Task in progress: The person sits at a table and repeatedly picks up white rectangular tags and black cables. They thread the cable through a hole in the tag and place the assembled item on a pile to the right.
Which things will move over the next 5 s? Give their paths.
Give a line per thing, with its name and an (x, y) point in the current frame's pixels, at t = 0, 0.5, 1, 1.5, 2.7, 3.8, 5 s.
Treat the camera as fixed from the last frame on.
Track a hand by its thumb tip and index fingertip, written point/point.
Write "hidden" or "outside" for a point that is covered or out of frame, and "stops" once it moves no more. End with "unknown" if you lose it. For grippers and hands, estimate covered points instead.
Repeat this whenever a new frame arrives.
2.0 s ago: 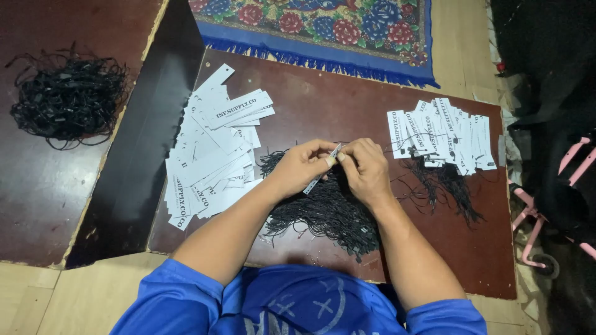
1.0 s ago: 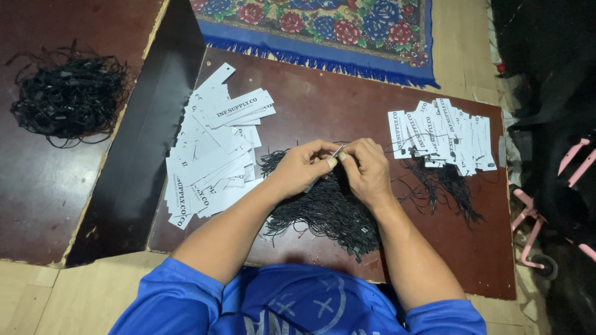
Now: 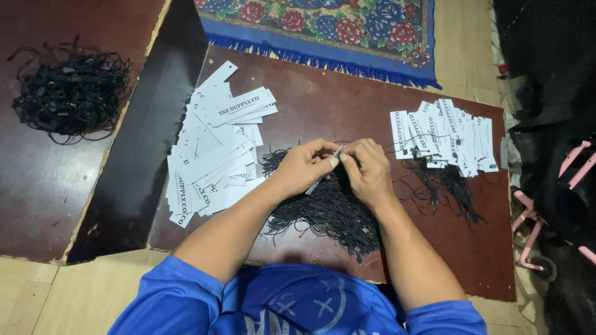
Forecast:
white printed tag: (324, 170) (322, 176) (321, 181) (320, 182) (315, 183) (343, 133) (387, 107)
thin black cord: (346, 143) (342, 144) (340, 144) (338, 144) (335, 149) (313, 142) (356, 154)
left hand: (333, 163)/(340, 150) (330, 157)/(335, 155) (330, 157)/(331, 159) (329, 157)/(329, 160) (324, 152)/(325, 158) (268, 106)/(265, 114) (329, 156)/(328, 152)
right hand: (342, 153)/(343, 158) (337, 158)/(340, 164) (336, 159)/(339, 163) (334, 161)/(338, 165) (333, 165)/(337, 163) (358, 146)/(362, 151) (394, 131)/(392, 134)

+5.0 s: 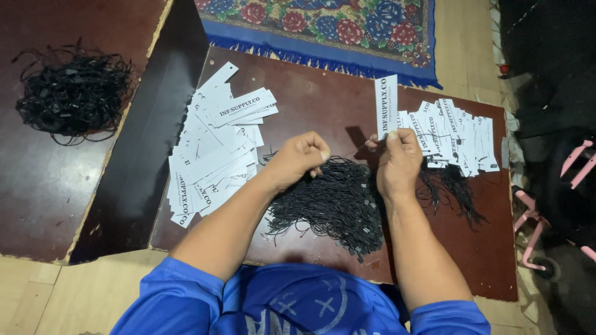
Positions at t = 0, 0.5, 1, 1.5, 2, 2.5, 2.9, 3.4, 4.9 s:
white printed tag: (386, 107) (391, 108) (421, 100) (503, 119) (498, 147) (484, 145) stops
thin black cord: (356, 154) (377, 165) (409, 158) (468, 171) (477, 178) (471, 178) hidden hidden hidden
left hand: (329, 157)/(329, 153) (339, 191)/(344, 184) (337, 180)/(342, 172) (331, 168)/(334, 162) (329, 165)/(333, 159) (326, 161)/(330, 157) (321, 151)/(322, 144) (319, 153)/(323, 143) (335, 173)/(343, 153)
right hand: (394, 132)/(392, 134) (403, 131)/(402, 133) (429, 128)/(428, 129) (501, 150)/(503, 146) (506, 167)/(513, 161) (500, 166)/(499, 163) (485, 149)/(491, 143) (376, 157)/(374, 154) (355, 164)/(353, 162)

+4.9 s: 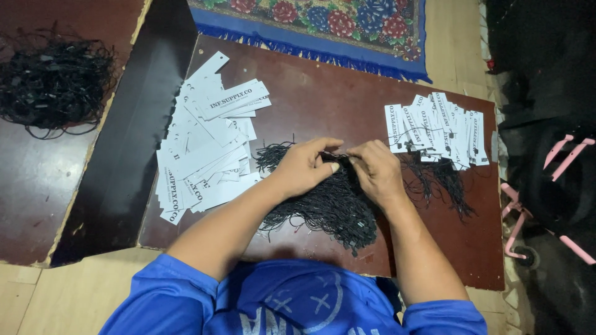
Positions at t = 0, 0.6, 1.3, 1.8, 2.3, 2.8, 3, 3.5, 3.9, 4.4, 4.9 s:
thin black cord: (341, 155) (351, 156) (350, 147) (346, 142) (345, 135) (344, 141) (341, 150) stops
left hand: (331, 167)/(339, 147) (335, 170)/(337, 167) (326, 154)/(325, 153) (315, 143)/(318, 140) (298, 129)/(304, 124) (299, 131)/(302, 126) (305, 136)/(306, 133) (304, 138)/(310, 134) (306, 142)/(312, 137) (310, 146)/(315, 143) (312, 146)/(318, 144)
right hand: (350, 158)/(348, 156) (365, 151)/(365, 150) (376, 143)/(376, 142) (383, 141)/(381, 140) (394, 138)/(394, 138) (388, 139)/(389, 139) (372, 144)/(372, 143) (380, 141)/(379, 140) (376, 143)/(377, 140) stops

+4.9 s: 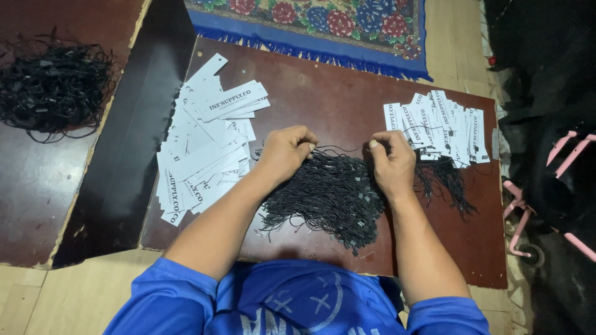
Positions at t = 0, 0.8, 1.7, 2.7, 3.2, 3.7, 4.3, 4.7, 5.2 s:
thin black cord: (343, 150) (361, 147) (359, 147) (354, 152) (353, 152) (351, 151) (359, 150) (351, 144) (335, 148)
white printed tag: (230, 100) (230, 100) (230, 100) (230, 100) (234, 96) (232, 98) (215, 88) (281, 103) (313, 143)
left hand: (311, 146)/(317, 143) (327, 168)/(337, 135) (329, 163)/(336, 149) (225, 97)/(221, 85) (230, 111)/(218, 100) (220, 109)/(217, 107) (211, 96)/(211, 103) (276, 117)/(282, 103) (303, 147)/(309, 132)
right hand: (375, 142)/(375, 138) (331, 170)/(330, 164) (331, 167)/(332, 170) (358, 145)/(358, 146) (355, 148)/(355, 145) (352, 147)/(352, 146) (361, 145)/(361, 144) (352, 143)/(352, 141) (333, 143)/(332, 144)

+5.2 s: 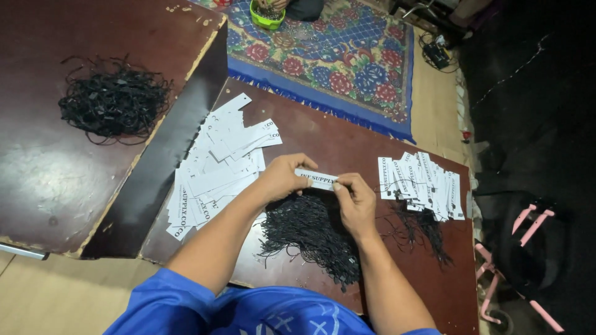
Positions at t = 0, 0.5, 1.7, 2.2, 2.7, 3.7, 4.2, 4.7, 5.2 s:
thin black cord: (337, 187) (334, 188) (375, 191) stops
white printed tag: (319, 180) (318, 170) (322, 194) (319, 198) (312, 202) (314, 207) (316, 209) stops
left hand: (309, 182)/(315, 170) (316, 165)/(319, 152) (329, 182)/(334, 174) (328, 186)/(333, 178) (322, 183)/(324, 184) stops
right hand: (336, 183)/(335, 183) (334, 185)/(333, 184) (337, 181)/(335, 184) (333, 183)/(333, 186) (326, 189)/(329, 191) stops

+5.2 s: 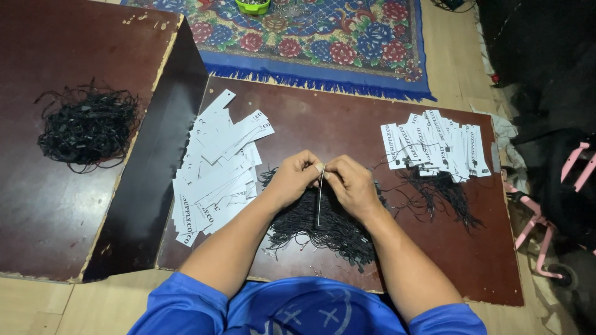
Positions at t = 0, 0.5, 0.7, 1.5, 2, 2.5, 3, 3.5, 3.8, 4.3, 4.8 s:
thin black cord: (374, 167) (374, 168) (373, 168) (373, 168) (321, 166) (313, 158) (324, 167) (320, 159) (321, 159) (321, 158) (330, 161)
white printed tag: (319, 196) (327, 195) (327, 195) (318, 196) (308, 190) (327, 147) (332, 143) (336, 140) (338, 138) (360, 128) (366, 125)
left hand: (319, 167)/(321, 171) (321, 169)/(322, 171) (321, 169)/(322, 171) (319, 163)/(318, 170) (313, 162)/(315, 164) (295, 143)/(293, 144) (316, 169)/(312, 169) (307, 154)/(301, 160) (298, 146)/(295, 151) (291, 142)/(287, 150) (313, 163)/(314, 164)
right hand: (326, 171)/(326, 172) (330, 171)/(327, 172) (329, 172)/(326, 172) (323, 175)/(316, 161) (328, 173)/(327, 170) (335, 164)/(334, 165) (338, 162)/(339, 161) (341, 160)/(341, 159) (343, 158)/(343, 158) (356, 151)/(353, 152) (360, 148)/(361, 148)

